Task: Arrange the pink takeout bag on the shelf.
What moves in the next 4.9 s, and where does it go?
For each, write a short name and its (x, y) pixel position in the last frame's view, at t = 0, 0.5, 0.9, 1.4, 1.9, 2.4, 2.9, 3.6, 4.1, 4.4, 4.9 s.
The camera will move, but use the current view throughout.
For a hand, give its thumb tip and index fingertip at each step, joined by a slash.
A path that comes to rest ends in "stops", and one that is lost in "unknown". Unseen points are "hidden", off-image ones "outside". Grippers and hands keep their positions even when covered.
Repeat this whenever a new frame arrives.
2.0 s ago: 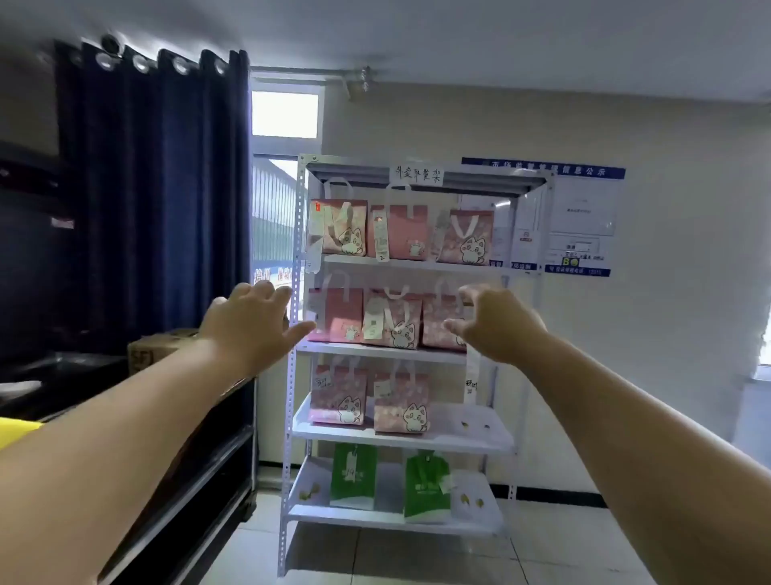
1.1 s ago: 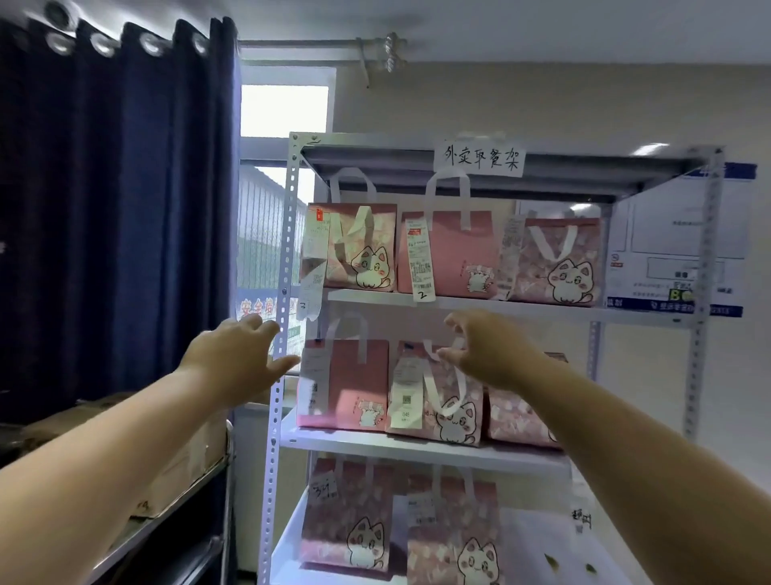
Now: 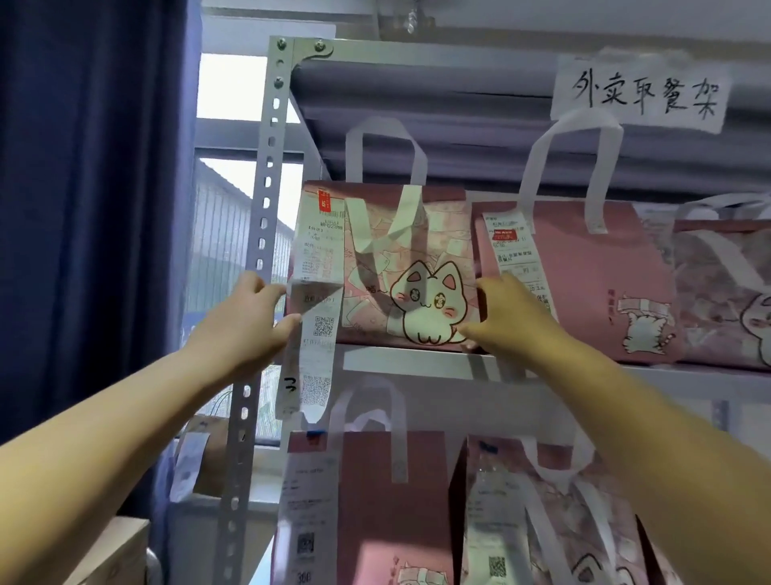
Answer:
pink patterned cat bag with receipt marked 1: (723, 293) (723, 293) (723, 293) (723, 293) (723, 293) (723, 293) (723, 293) (723, 293) (741, 295) (764, 297) outside
left hand: (302, 309)/(286, 288) (290, 310)/(273, 293) (304, 289)/(281, 266) (472, 326)/(458, 307) (505, 314)/(473, 316) (504, 319)/(483, 315) (562, 311)/(545, 299) (755, 335)/(726, 331) (689, 325)/(678, 310) (714, 314)/(681, 306) (727, 319)/(694, 314)
right hand: (457, 325)/(463, 297) (459, 330)/(461, 289) (463, 307)/(473, 287) (636, 307)/(644, 295) (657, 324)/(672, 308) (659, 324)/(661, 308) (716, 325)/(721, 318) outside outside outside outside

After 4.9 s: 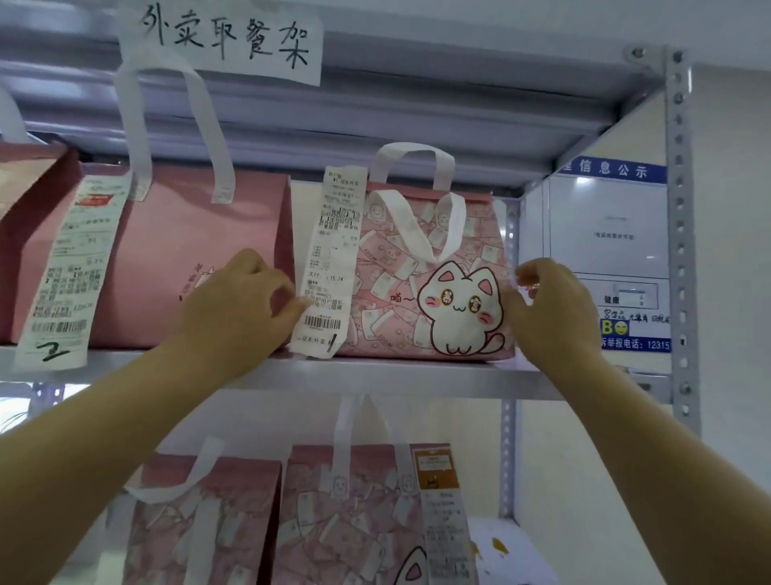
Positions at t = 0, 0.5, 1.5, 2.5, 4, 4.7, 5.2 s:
pink patterned cat bag with receipt marked 1: (410, 273) (422, 303) stops
pink patterned cat bag with receipt 046: (187, 521) (187, 521) (187, 521) (187, 521) (159, 563) (152, 573) (156, 563)
left hand: (307, 294)/(290, 290) (99, 415)/(104, 408) outside outside outside/(29, 576) outside/(12, 584) outside
right hand: (506, 280)/(515, 271) (260, 371)/(280, 378) outside outside/(14, 442) outside outside outside

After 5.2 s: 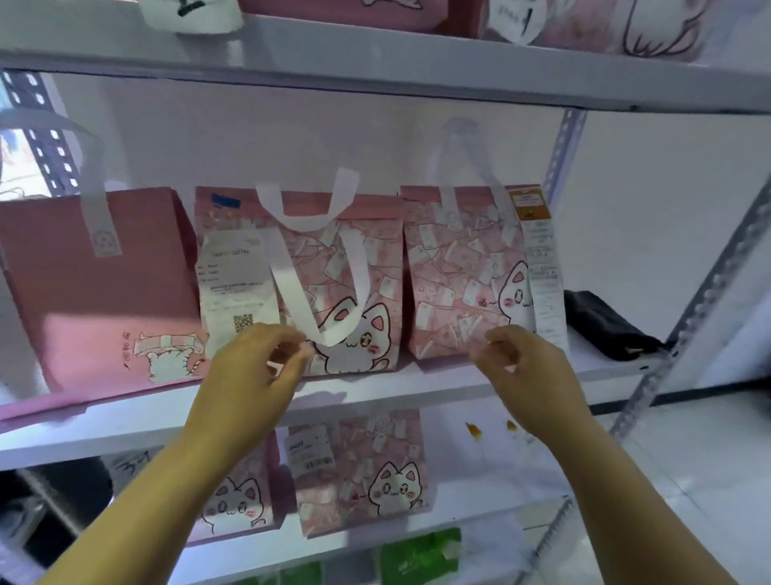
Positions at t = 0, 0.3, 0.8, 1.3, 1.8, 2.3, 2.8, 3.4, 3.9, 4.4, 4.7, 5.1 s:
pink patterned cat bag with long orange-topped receipt: (476, 271) (476, 271) (481, 265) (492, 268) (568, 293) outside outside outside outside outside outside outside
left hand: (309, 347)/(310, 337) (391, 352)/(388, 338) (433, 332)/(413, 310) (438, 332)/(428, 322) (493, 376)/(479, 352) (716, 501)/(688, 466) outside outside outside outside outside outside
right hand: (475, 350)/(482, 337) (549, 339)/(560, 325) (554, 314)/(550, 295) (562, 312)/(558, 297) (656, 365)/(649, 345) outside outside outside outside outside outside outside

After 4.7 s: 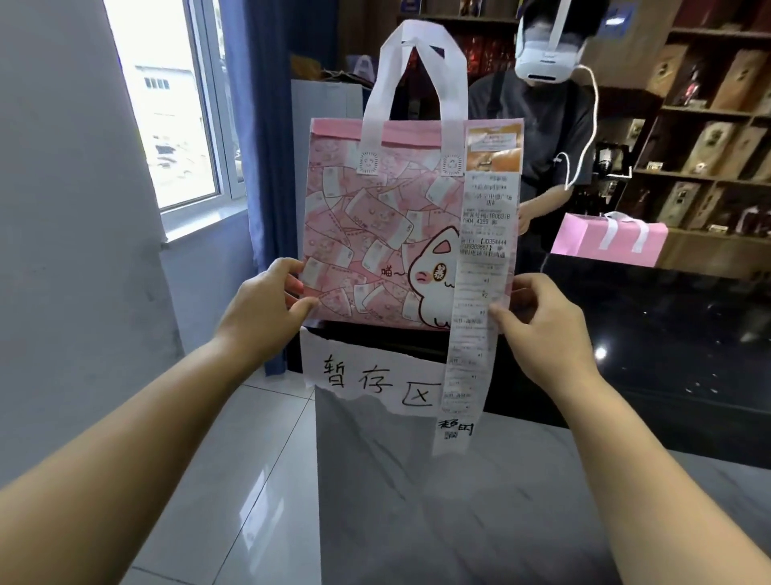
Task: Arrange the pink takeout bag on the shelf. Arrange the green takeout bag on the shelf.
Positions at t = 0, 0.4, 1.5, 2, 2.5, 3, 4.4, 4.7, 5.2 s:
left hand: (319, 295)/(305, 266) (297, 325)/(286, 295) unknown
right hand: (490, 300)/(500, 286) (509, 317)/(524, 297) unknown

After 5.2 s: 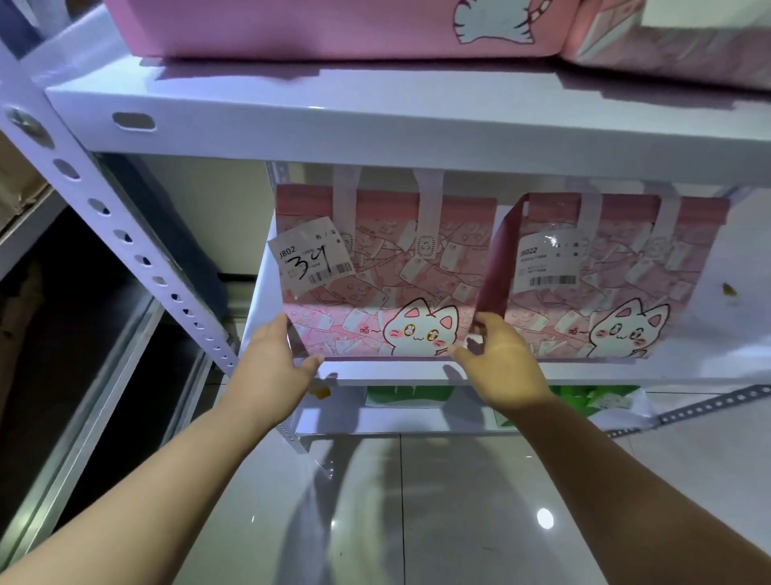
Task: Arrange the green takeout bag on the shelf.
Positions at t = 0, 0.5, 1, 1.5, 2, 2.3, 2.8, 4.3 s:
pink patterned cat bag with label 3-1: (382, 274) (355, 268) stops
pink patterned cat bag with label JB022: (612, 277) (612, 277) (582, 276) (561, 274) (568, 259) stops
left hand: (320, 351)/(312, 322) (447, 367)/(433, 357) (527, 358)/(515, 332) (534, 355)/(519, 328) (523, 415)/(513, 404) (453, 453)/(446, 448) (388, 426)/(379, 414) (459, 436)/(457, 427)
right hand: (450, 345)/(463, 319) (584, 361)/(577, 368) (670, 347)/(693, 314) (662, 346)/(661, 318) (647, 385)/(641, 379) (543, 438)/(539, 433) (465, 419)/(466, 416) (528, 436)/(530, 427)

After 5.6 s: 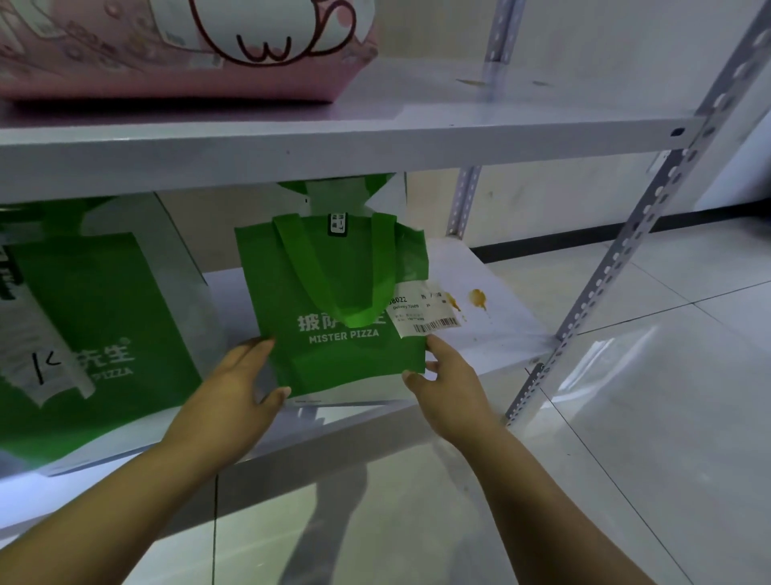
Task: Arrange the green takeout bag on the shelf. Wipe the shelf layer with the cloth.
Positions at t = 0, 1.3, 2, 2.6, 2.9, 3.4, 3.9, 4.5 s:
left hand: (288, 384)/(272, 331) (118, 201)/(146, 202) unknown
right hand: (408, 370)/(410, 332) (421, 182)/(423, 194) unknown

